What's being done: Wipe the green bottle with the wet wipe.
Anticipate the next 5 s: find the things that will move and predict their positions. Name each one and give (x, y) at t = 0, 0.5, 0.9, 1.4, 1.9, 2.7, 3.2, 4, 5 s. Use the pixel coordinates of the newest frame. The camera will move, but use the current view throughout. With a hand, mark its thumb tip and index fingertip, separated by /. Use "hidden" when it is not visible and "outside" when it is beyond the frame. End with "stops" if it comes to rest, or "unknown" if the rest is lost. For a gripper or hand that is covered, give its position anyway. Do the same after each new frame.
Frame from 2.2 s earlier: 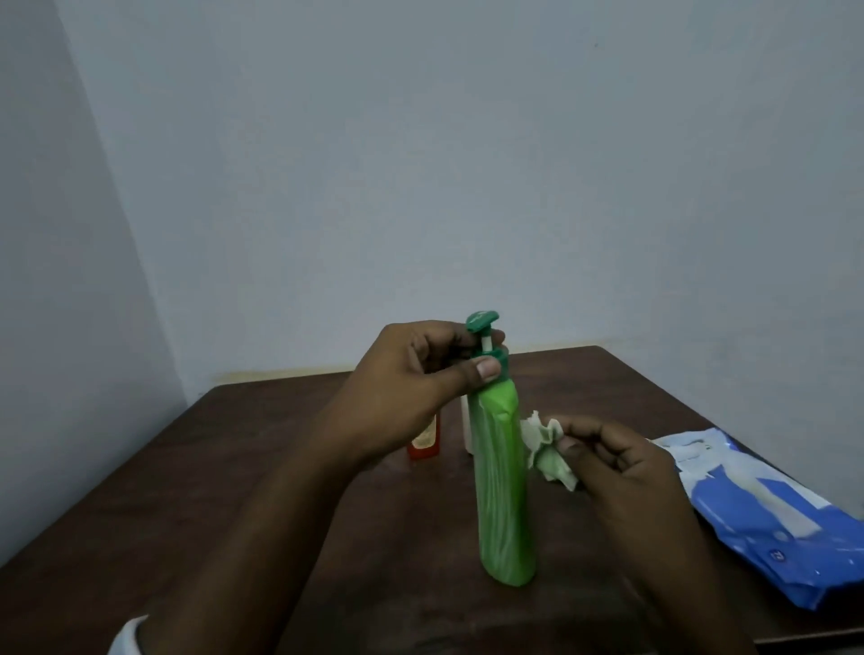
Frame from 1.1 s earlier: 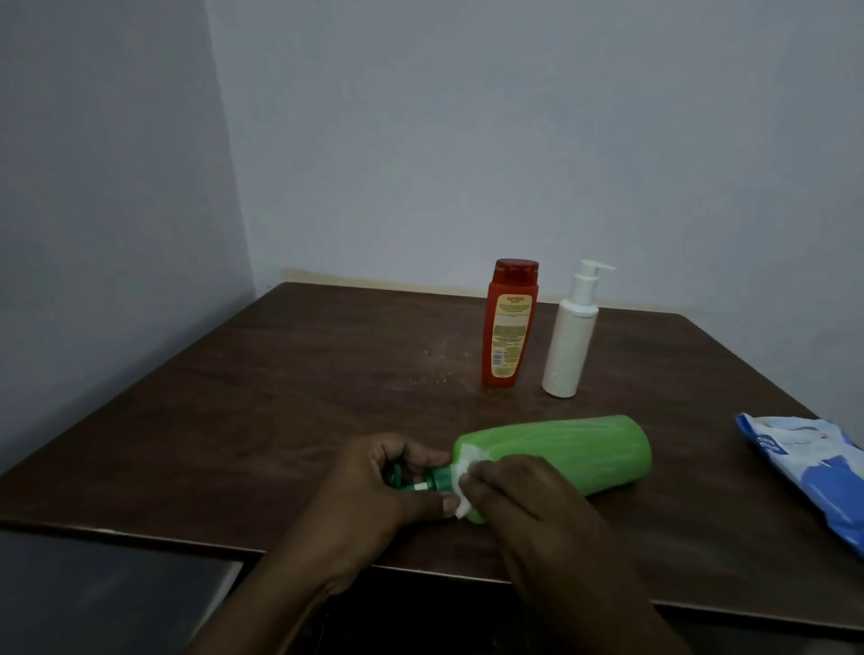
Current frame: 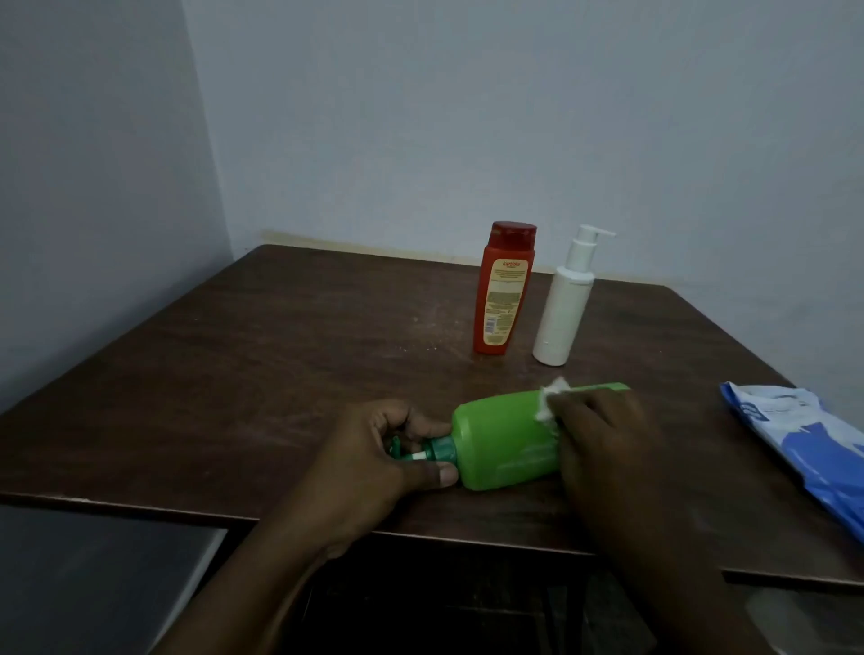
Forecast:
green pump bottle: (527, 436) (527, 440) (530, 437) (532, 437) (527, 423) (523, 426) (525, 415) (524, 436) (531, 437)
crumpled white wet wipe: (551, 402) (531, 403) (619, 397) (567, 393) (601, 428) (557, 418) (473, 448) (498, 415) (598, 426)
left hand: (459, 478)/(454, 440) (457, 477)/(452, 438) (460, 482)/(454, 440) (459, 478)/(455, 442) (454, 450)/(447, 428) (453, 456)/(448, 433) (452, 457)/(448, 437) (455, 478)/(443, 446) (460, 481)/(443, 454)
right hand: (559, 441)/(549, 404) (557, 434)/(538, 405) (629, 425)/(611, 402) (584, 409)/(563, 390) (621, 453)/(599, 426) (573, 440)/(557, 416) (492, 475)/(474, 441) (523, 449)/(503, 416) (613, 452)/(600, 421)

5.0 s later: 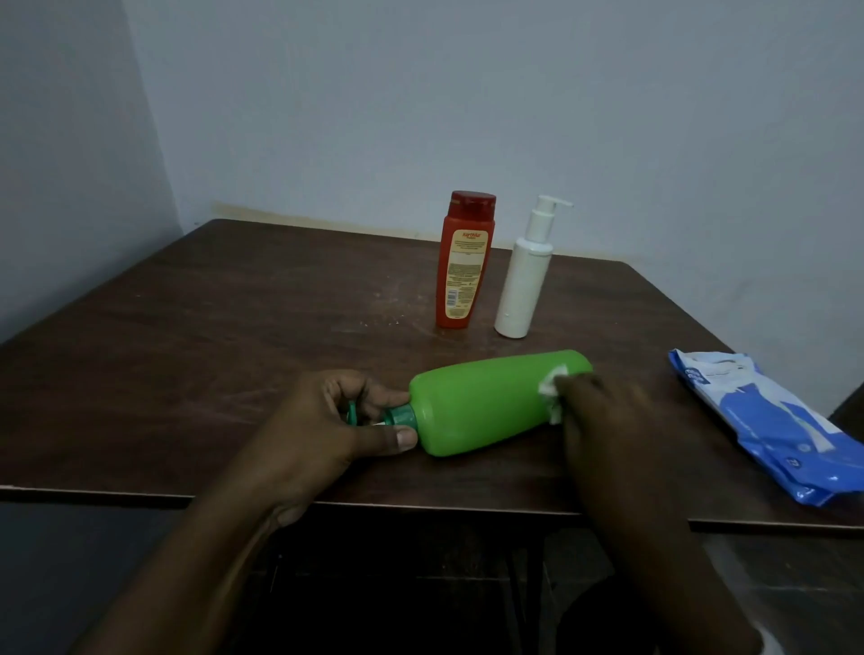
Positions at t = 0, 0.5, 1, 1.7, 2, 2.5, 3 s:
green pump bottle: (486, 402) (489, 399) (492, 404) (527, 313) (536, 315) (539, 322) (540, 326)
crumpled white wet wipe: (552, 392) (485, 390) (519, 363) (577, 256) (587, 269) (580, 330) (580, 247)
left hand: (417, 447)/(400, 423) (423, 446)/(402, 421) (423, 449)/(421, 410) (524, 232)/(515, 144) (541, 229)/(536, 166) (543, 238)/(554, 167) (545, 234)/(563, 175)
right hand: (566, 416)/(554, 387) (508, 412)/(489, 383) (528, 366)/(515, 353) (585, 247)/(572, 222) (591, 283)/(594, 266) (585, 325)/(587, 315) (600, 252)/(595, 237)

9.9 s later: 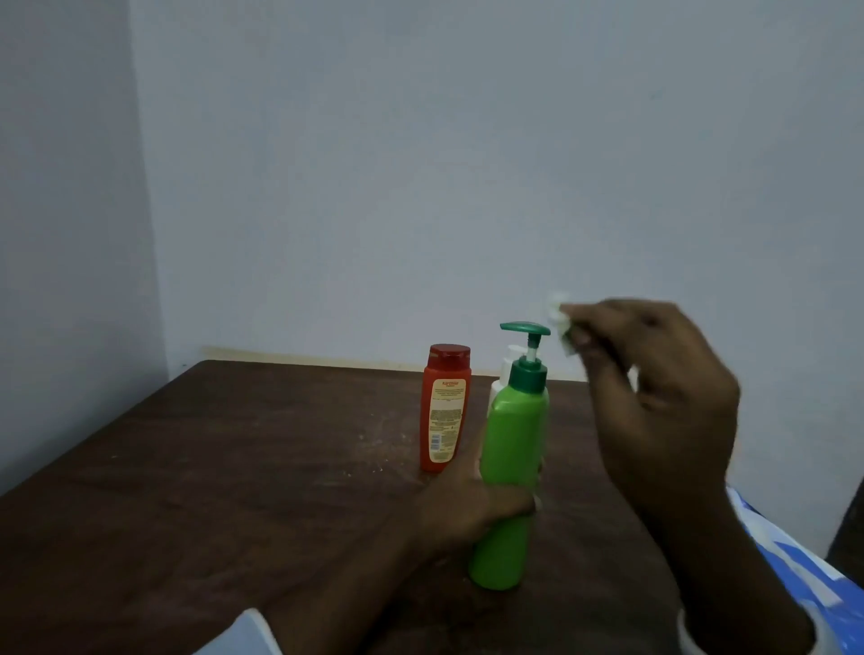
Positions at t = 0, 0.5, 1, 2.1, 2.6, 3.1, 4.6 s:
green pump bottle: (512, 467) (506, 436) (505, 446) (514, 444) (480, 458) (467, 448) (490, 468)
crumpled white wet wipe: (562, 324) (632, 370) (557, 426) (585, 412) (542, 400) (458, 465) (503, 377)
left hand: (536, 498)/(535, 448) (520, 461)/(515, 381) (525, 462)/(524, 385) (528, 464)/(531, 390) (452, 403)/(501, 425) (417, 377)/(503, 401) (512, 440)/(496, 400)
right hand: (581, 333)/(569, 307) (669, 391)/(653, 355) (610, 438)/(572, 423) (635, 423)/(605, 395) (580, 409)/(556, 378) (471, 490)/(459, 469) (525, 389)/(503, 376)

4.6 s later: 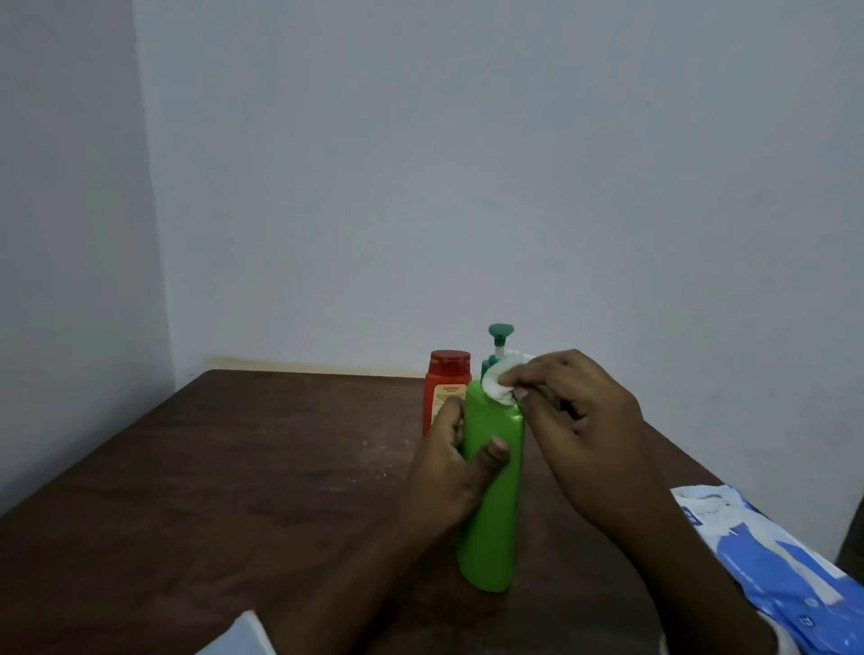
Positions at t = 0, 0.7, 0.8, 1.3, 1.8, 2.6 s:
green pump bottle: (493, 469) (476, 426) (469, 426) (487, 447) (488, 444) (426, 457)
crumpled white wet wipe: (504, 380) (480, 452) (460, 542) (458, 419) (516, 408) (543, 460)
left hand: (514, 440)/(498, 403) (421, 391)/(511, 417) (411, 388)/(507, 422) (430, 396)/(515, 427) (429, 392)/(525, 441) (420, 417)/(447, 401)
right hand: (525, 391)/(504, 378) (512, 476)/(488, 451) (490, 557)/(453, 522) (489, 442)/(458, 418) (555, 421)/(525, 399) (571, 470)/(562, 439)

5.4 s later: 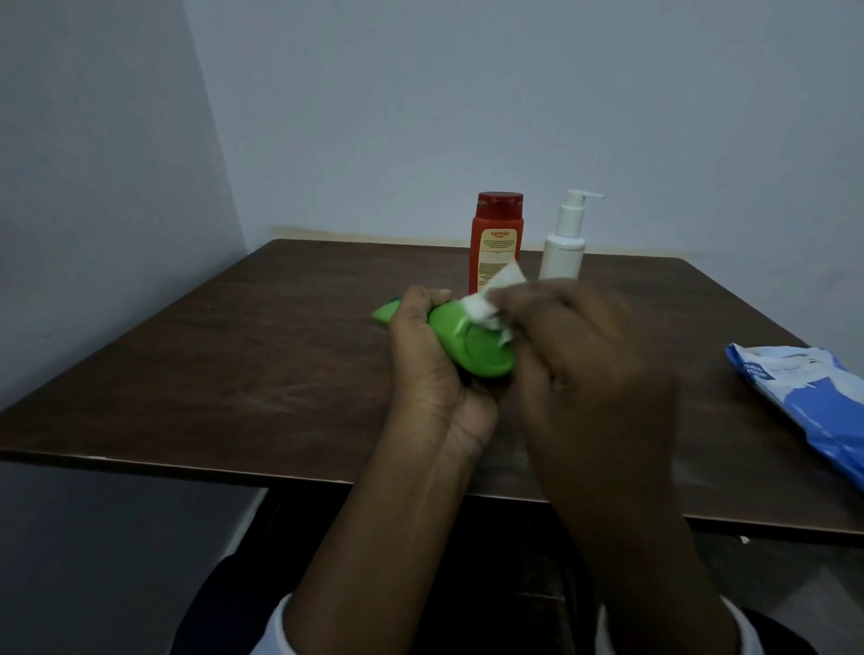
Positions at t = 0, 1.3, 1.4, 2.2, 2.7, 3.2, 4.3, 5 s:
green pump bottle: (452, 331) (417, 306) (414, 305) (392, 313) (426, 315) (399, 304) hidden hidden
crumpled white wet wipe: (493, 300) (498, 335) (486, 341) (430, 344) (518, 295) (494, 348) hidden hidden
left hand: (454, 287)/(493, 291) (420, 277)/(464, 282) (411, 273)/(455, 274) (424, 289)/(463, 309) (405, 282)/(439, 290) (402, 270)/(415, 275) unknown
right hand: (525, 323)/(506, 298) (494, 344)/(506, 333) (481, 347)/(490, 354) (472, 354)/(443, 316) (557, 314)/(539, 280) (516, 364)/(495, 344) unknown

